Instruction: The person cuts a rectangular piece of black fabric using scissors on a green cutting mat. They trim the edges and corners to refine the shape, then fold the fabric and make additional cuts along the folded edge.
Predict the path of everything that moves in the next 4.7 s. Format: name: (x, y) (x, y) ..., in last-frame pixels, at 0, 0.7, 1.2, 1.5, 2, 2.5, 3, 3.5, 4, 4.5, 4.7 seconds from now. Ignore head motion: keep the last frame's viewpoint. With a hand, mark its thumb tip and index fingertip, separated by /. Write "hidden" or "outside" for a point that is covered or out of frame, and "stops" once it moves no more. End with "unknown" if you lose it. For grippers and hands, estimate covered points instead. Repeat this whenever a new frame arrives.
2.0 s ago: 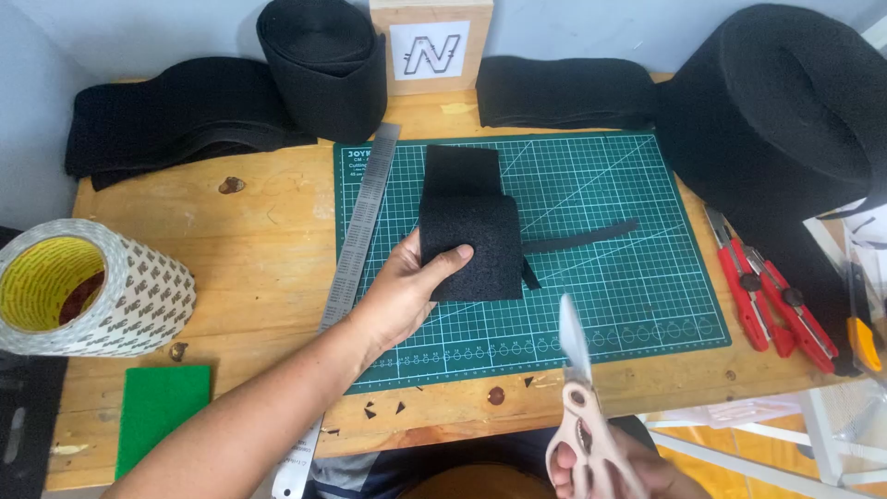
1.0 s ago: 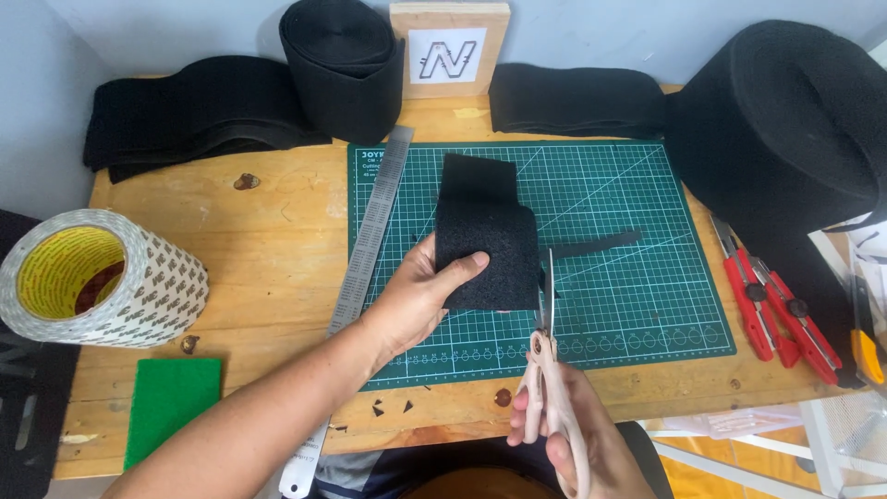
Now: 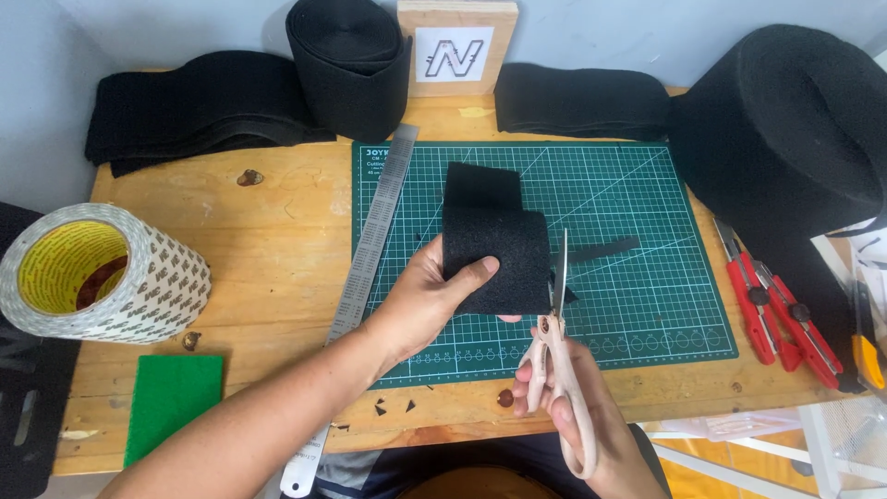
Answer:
rectangular black fabric piece: (495, 243) (496, 246) (497, 248) (497, 248) (498, 250) (498, 252) (501, 254) (501, 255) (504, 259) stops
beige-handled scissors: (553, 327) (556, 325) (556, 322) (556, 322) (560, 322) (562, 321) (564, 322) (564, 320) (567, 316) stops
left hand: (491, 263)/(494, 245) (494, 267)/(495, 256) (496, 267)/(497, 260) (497, 268)/(501, 252) (499, 272)/(503, 260) (498, 274)/(503, 264) (503, 276)/(511, 264) (502, 276)/(511, 263) (504, 281)/(512, 268) stops
right hand: (560, 402)/(531, 348) (552, 391)/(534, 331) (551, 384)/(533, 333) (549, 382)/(533, 334) (554, 386)/(536, 338) (551, 376)/(538, 333) (556, 383)/(539, 337) (554, 379)/(536, 342) (557, 377)/(537, 344) (558, 376)/(539, 339) (554, 366)/(542, 339)

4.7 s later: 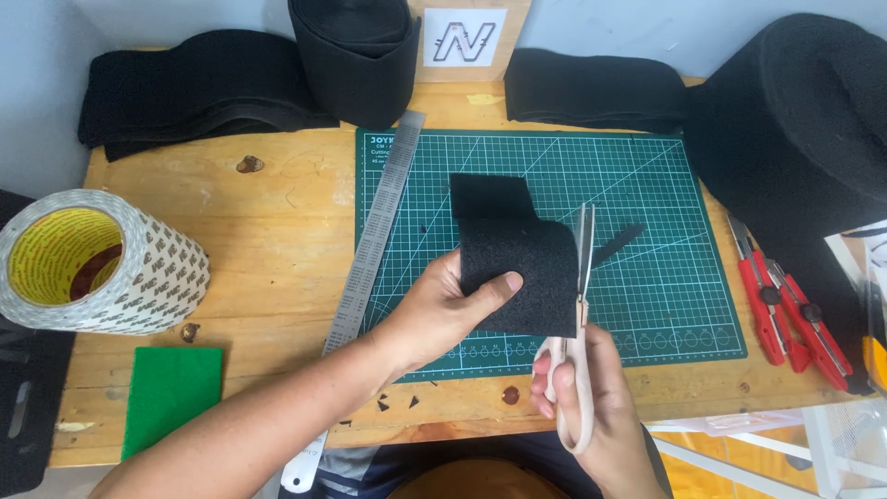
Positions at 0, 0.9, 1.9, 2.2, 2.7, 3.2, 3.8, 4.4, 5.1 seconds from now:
rectangular black fabric piece: (516, 256) (500, 239) (487, 220) (473, 209) (477, 215) (490, 220) (493, 163) (511, 168) (500, 166)
beige-handled scissors: (581, 312) (716, 267) stops
thin black fabric strip: (603, 255) (603, 255) (603, 255) (553, 281) hidden hidden hidden hidden hidden
left hand: (516, 278)/(524, 266) (484, 245)/(500, 235) (463, 228)/(483, 224) (448, 211)/(470, 201) (454, 222)/(461, 209) (467, 233)/(486, 219) (393, 135)/(382, 105) (400, 150)/(407, 144) (387, 140)/(393, 132)
right hand: (563, 366)/(550, 338) (710, 315)/(740, 282) (580, 295)/(569, 267) (545, 288)/(541, 289) (527, 472)/(527, 474) (551, 348)/(590, 260) (590, 192)/(604, 164) (618, 171)/(618, 162) (620, 179)/(620, 169)

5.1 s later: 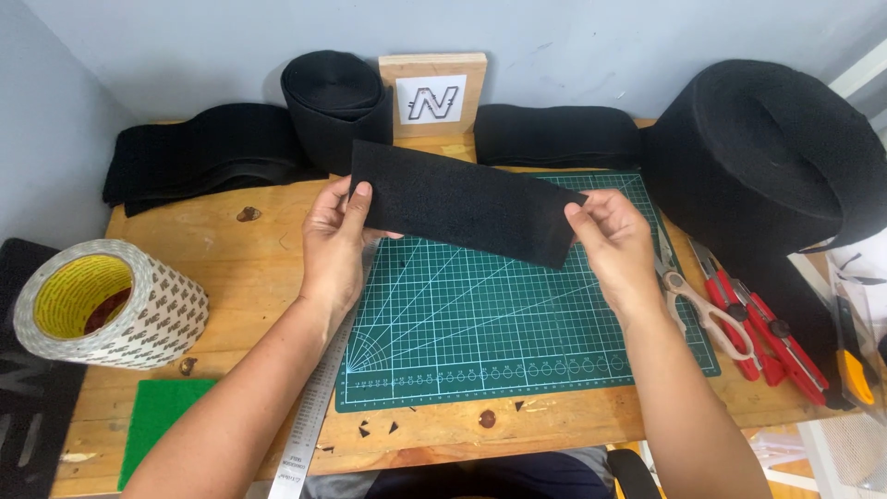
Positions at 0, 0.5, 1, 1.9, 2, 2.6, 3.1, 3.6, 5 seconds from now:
rectangular black fabric piece: (464, 204) (428, 249) (413, 280) (397, 287) (395, 287) (389, 294) (390, 299) (381, 298) (385, 286)
steel ruler: (337, 349) (337, 349) (337, 349) (337, 349) (337, 349) (288, 338) (273, 346) (233, 395) (233, 395)
left hand: (362, 186)/(368, 179) (366, 180)/(351, 153) (387, 202)/(381, 171) (392, 328)/(398, 257) (379, 295)/(378, 235) (323, 270)/(336, 239) (323, 279)/(313, 243) (355, 292)/(361, 236) (363, 392)/(382, 281)
right hand: (575, 210)/(574, 201) (518, 317)/(512, 297) (460, 375)/(452, 359) (429, 387)/(394, 363) (427, 387)/(393, 365) (423, 389)/(387, 372) (419, 396)/(394, 378) (415, 393)/(387, 377) (426, 379)/(398, 369)

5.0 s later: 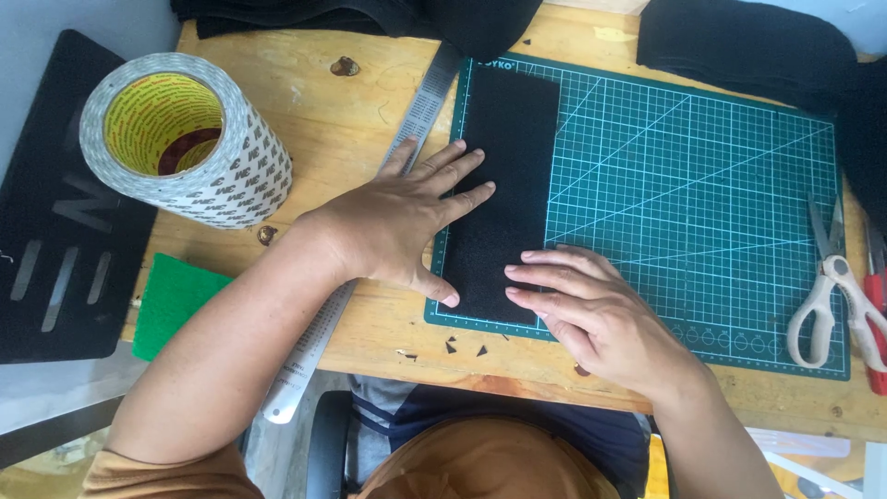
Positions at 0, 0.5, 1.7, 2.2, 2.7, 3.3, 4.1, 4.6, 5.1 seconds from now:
rectangular black fabric piece: (503, 194) (502, 195) (501, 197) (507, 195) (539, 194) (608, 190) (570, 178) stops
left hand: (449, 305)/(495, 188) (451, 309)/(495, 186) (447, 310)/(492, 187) (460, 305)/(499, 185) (499, 297)/(533, 170) (590, 193)/(555, 178) (569, 182)/(581, 153) (558, 183)/(567, 157) (560, 182)/(566, 155)
right hand: (535, 312)/(505, 294) (538, 315)/(507, 297) (532, 320)/(506, 298) (570, 271)/(576, 255) (557, 273)/(583, 249) (641, 244)/(665, 211) (594, 265)/(614, 233) (838, 332)/outside (811, 341)/(845, 299)

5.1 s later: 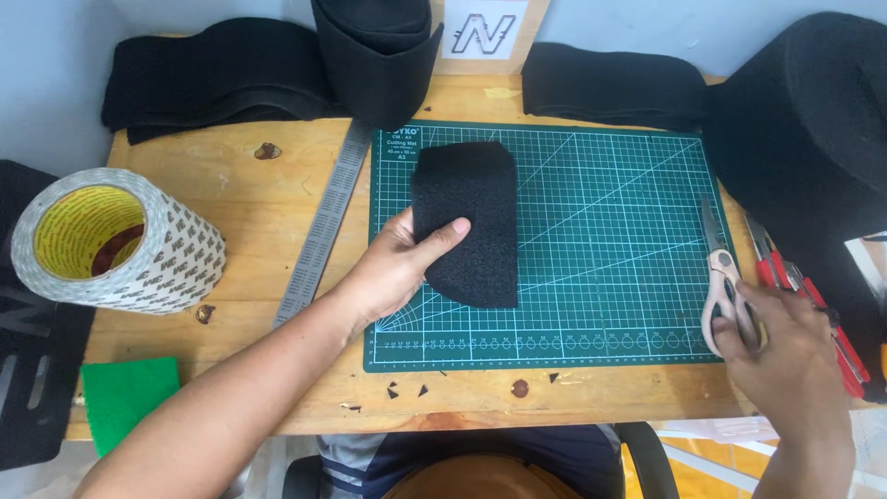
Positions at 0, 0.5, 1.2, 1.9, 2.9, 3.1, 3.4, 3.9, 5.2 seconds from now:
rectangular black fabric piece: (468, 222) (475, 230) (475, 229) (471, 238) (472, 248) (472, 247) (470, 246) (469, 245) (473, 252)
beige-handled scissors: (722, 266) (726, 277) (662, 347) (530, 328) (523, 334) (527, 330) (526, 328) (525, 327) (533, 323)
left hand: (461, 226)/(469, 200) (471, 237)/(478, 223) (479, 248)/(477, 217) (473, 252)/(476, 228) (481, 263)/(479, 228) (483, 264)/(479, 227) (483, 261)/(476, 229) (481, 261)/(475, 226) (484, 268)/(481, 238)
right hand: (722, 327)/(741, 286) (727, 326)/(740, 296) (670, 391)/(652, 312) (517, 405)/(490, 352) (506, 403)/(491, 341) (505, 392)/(482, 339) (504, 388)/(481, 344) (508, 387)/(484, 352) (507, 386)/(496, 329)

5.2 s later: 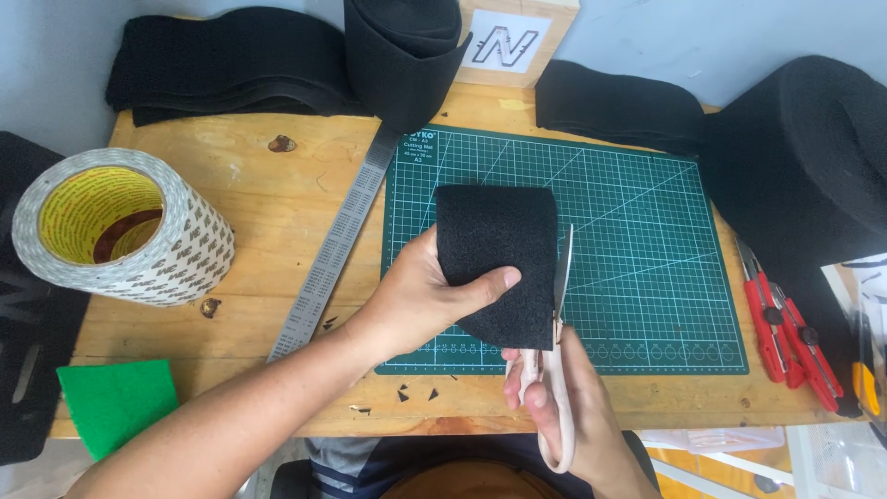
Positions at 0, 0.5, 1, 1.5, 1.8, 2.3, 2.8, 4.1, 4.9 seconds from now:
beige-handled scissors: (557, 330) (559, 328) (562, 328) (564, 326) (566, 323) (566, 320) (554, 301) (555, 293) (567, 293)
right hand: (534, 391)/(513, 335) (537, 387)/(510, 351) (536, 386)/(515, 347) (541, 390)/(520, 343) (543, 384)/(519, 331) (545, 375)/(518, 320) (532, 351)/(513, 328) (529, 341)/(521, 311) (564, 353)/(530, 287)

